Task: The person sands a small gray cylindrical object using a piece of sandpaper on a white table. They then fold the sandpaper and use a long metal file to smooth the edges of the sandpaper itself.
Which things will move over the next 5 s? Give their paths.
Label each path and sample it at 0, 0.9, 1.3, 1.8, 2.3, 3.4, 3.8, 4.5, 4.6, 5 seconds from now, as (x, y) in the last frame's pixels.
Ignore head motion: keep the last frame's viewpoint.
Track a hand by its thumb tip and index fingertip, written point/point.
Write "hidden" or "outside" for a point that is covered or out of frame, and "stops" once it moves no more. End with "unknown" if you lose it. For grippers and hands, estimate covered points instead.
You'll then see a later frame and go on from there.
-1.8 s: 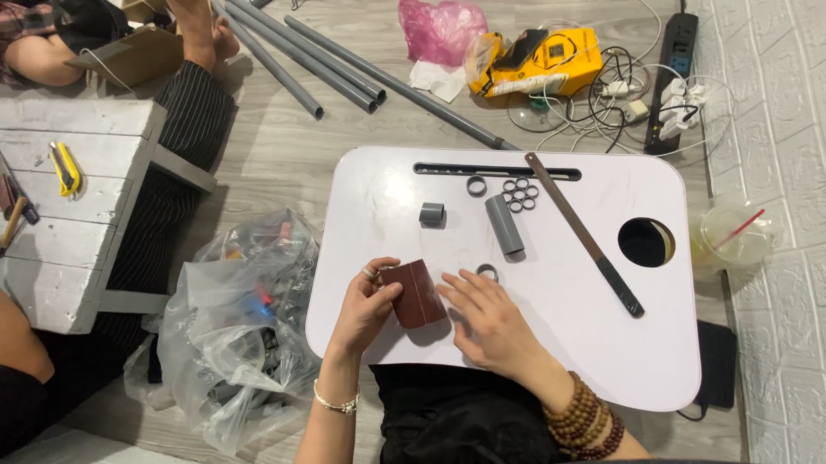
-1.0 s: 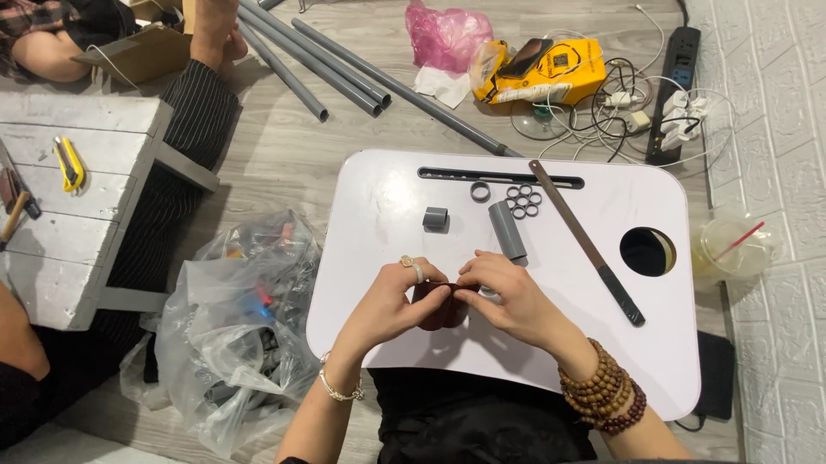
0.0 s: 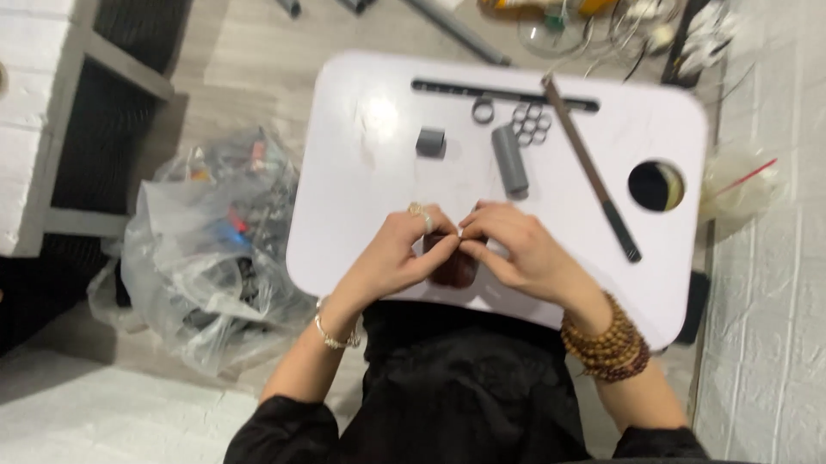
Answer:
reddish-brown sandpaper sheet: (453, 264) (452, 279) (462, 299) (458, 311) (466, 314) (490, 255) (481, 246) (481, 239) (487, 247) (463, 290)
left hand: (458, 239)/(452, 247) (461, 244)/(462, 258) (465, 259)/(454, 278) (467, 262)/(464, 287) (470, 269)/(462, 293) (473, 268)/(473, 255) (480, 267)/(467, 232) (472, 252)/(472, 241) (472, 258)/(475, 236) (465, 271)/(482, 241)
right hand: (463, 244)/(464, 239) (461, 249)/(467, 252) (473, 269)/(480, 281) (468, 274)/(476, 284) (484, 278)/(493, 283) (477, 283)/(494, 244) (485, 252)/(486, 237) (488, 253)/(491, 237) (494, 257)/(496, 230) (481, 266)/(443, 230)

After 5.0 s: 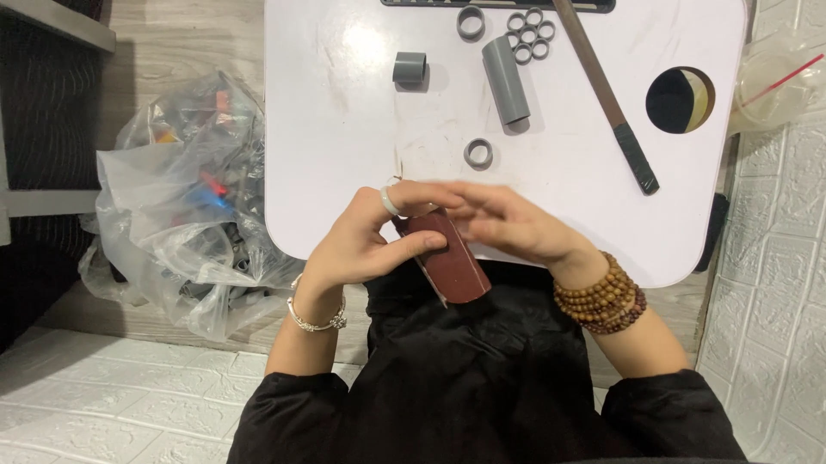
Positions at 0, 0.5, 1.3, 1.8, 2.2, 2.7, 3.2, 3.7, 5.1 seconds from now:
reddish-brown sandpaper sheet: (448, 258) (448, 225) (444, 198) (443, 194) (450, 190) (447, 213) (450, 235) (445, 240) (429, 196)
left hand: (445, 239)/(463, 201) (433, 222)/(441, 181) (424, 204)/(409, 184) (415, 206)/(411, 174) (447, 204)/(440, 190) (419, 214)/(416, 209) (421, 218)/(425, 222) (426, 224)/(432, 223) (412, 204)/(416, 197)
right hand: (467, 227)/(422, 183) (458, 214)/(431, 178) (475, 206)/(483, 160) (485, 203)/(497, 178) (455, 212)/(469, 206) (475, 225)/(481, 209) (469, 247)/(470, 224) (468, 253)/(444, 184) (447, 229)/(473, 193)

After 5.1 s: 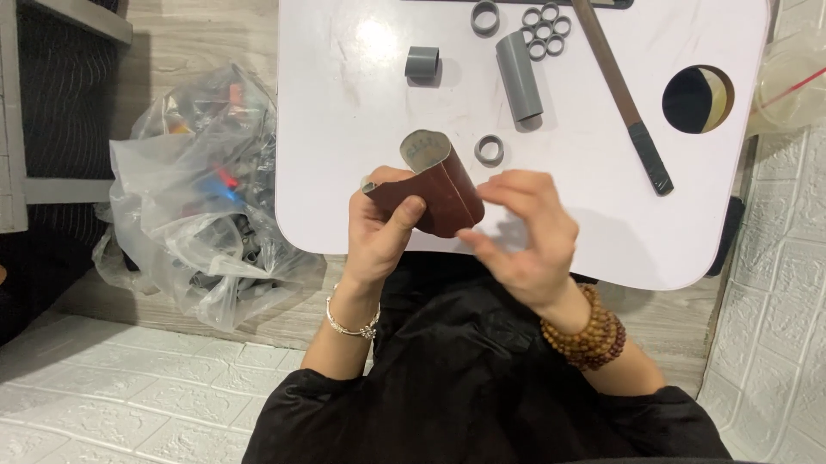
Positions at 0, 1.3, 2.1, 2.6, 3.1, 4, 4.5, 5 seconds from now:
reddish-brown sandpaper sheet: (435, 191) (460, 204) (463, 212) (463, 214) (455, 201) (412, 163) (396, 152) (415, 159)
long flat metal blade with black grip: (621, 89) (621, 89) (621, 89) (621, 89) (629, 83) (640, 76) (646, 153) (520, 187)
left hand: (418, 199)/(422, 192) (458, 238)/(455, 222) (458, 232)/(448, 228) (453, 234)/(450, 231) (456, 215)/(454, 187) (392, 159)/(407, 139) (380, 151)/(386, 124) (404, 157)/(410, 135)
right hand: (452, 226)/(479, 189) (474, 221)/(473, 227) (465, 227)/(468, 220) (465, 227)/(466, 223) (480, 214)/(479, 189) (661, 160)/(675, 139) (698, 210)/(700, 179) (611, 240)/(626, 206)

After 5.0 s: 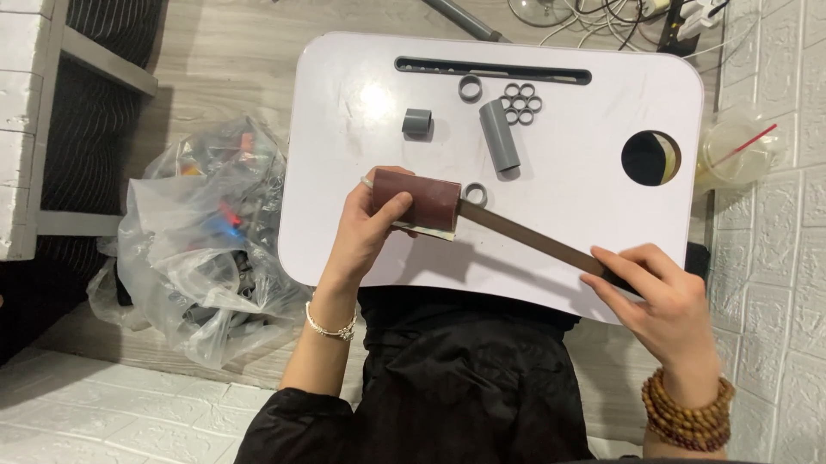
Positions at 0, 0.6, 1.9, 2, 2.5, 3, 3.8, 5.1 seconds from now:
reddish-brown sandpaper sheet: (417, 202) (441, 196) (413, 182) (400, 176) (344, 155) (407, 175) (404, 184) (390, 184)
long flat metal blade with black grip: (506, 228) (415, 184) (412, 179) (415, 179) (428, 196) (447, 199) (403, 179) (389, 171)
left hand: (408, 200)/(413, 182) (466, 216)/(456, 200) (405, 183)/(420, 201) (387, 176)/(408, 193) (328, 160)/(354, 183) (399, 175)/(413, 205) (391, 186)/(416, 205) (377, 186)/(404, 200)
right hand: (585, 279)/(596, 249) (474, 229)/(485, 211) (462, 223)/(472, 202) (461, 225)/(473, 204) (498, 247)/(509, 226) (496, 234)/(506, 215) (457, 225)/(466, 202) (442, 222)/(451, 203)

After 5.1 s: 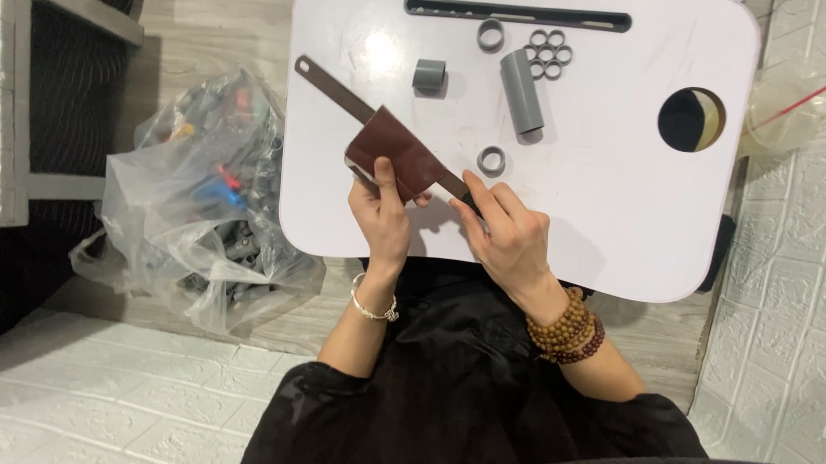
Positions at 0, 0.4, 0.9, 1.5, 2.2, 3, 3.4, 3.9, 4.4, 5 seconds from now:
reddish-brown sandpaper sheet: (394, 153) (371, 142) (340, 136) (398, 150) (399, 153) (352, 129) (411, 146) (357, 136) (372, 134) (353, 131)
long flat metal blade with black grip: (392, 139) (404, 155) (404, 159) (375, 127) (384, 127) (397, 153) (381, 113) (377, 138) (393, 142) (375, 144)
left hand: (379, 156)/(410, 171) (355, 146)/(389, 165) (324, 141)/(358, 156) (386, 153)/(410, 178) (384, 153)/(411, 195) (334, 135)/(363, 154) (401, 147)/(417, 179) (334, 138)/(368, 154) (358, 138)/(376, 160) (330, 137)/(361, 156)
right hand: (453, 195)/(463, 173) (466, 202)/(477, 179) (465, 205)/(476, 182) (447, 184)/(455, 157) (444, 184)/(455, 161) (449, 205)/(458, 180) (445, 173)/(450, 146) (426, 198)/(435, 174) (449, 194)/(457, 167) (431, 199)/(439, 174)

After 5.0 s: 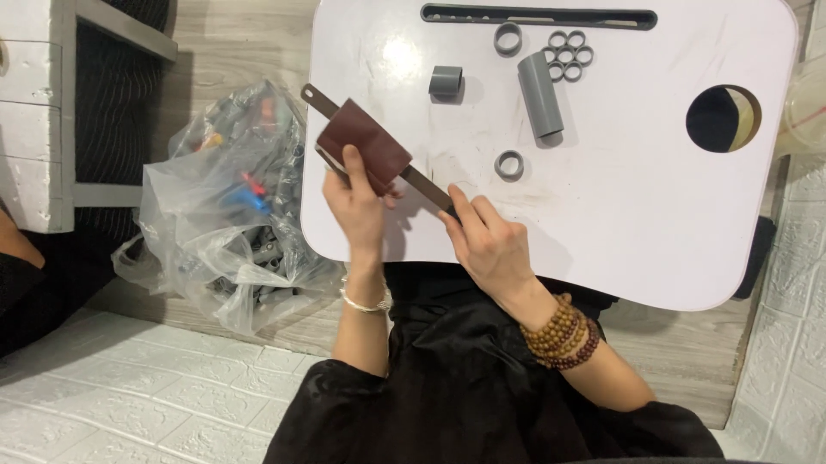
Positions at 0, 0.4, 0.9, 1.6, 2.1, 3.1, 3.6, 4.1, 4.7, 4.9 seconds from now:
reddish-brown sandpaper sheet: (364, 144) (376, 146) (359, 149) (411, 163) (405, 175) (404, 162) (367, 159) (366, 170) (414, 175) (412, 174)
long flat metal blade with black grip: (386, 156) (400, 158) (380, 153) (382, 131) (369, 144) (398, 149) (386, 164) (389, 174) (381, 141) (382, 138)
left hand: (342, 150)/(372, 168) (366, 152)/(383, 175) (340, 153)/(370, 171) (400, 165)/(415, 193) (391, 166)/(394, 168) (397, 158)/(400, 160) (340, 156)/(368, 168) (373, 167)/(370, 178) (415, 171)/(414, 196) (399, 163)/(411, 195)
right hand: (441, 210)/(449, 184) (463, 206)/(470, 179) (437, 206)/(444, 180) (449, 184)/(453, 155) (446, 192)/(446, 163) (448, 203)/(457, 180) (434, 217)/(447, 194) (447, 214)/(455, 191) (455, 194)/(450, 162) (447, 206)/(448, 172)

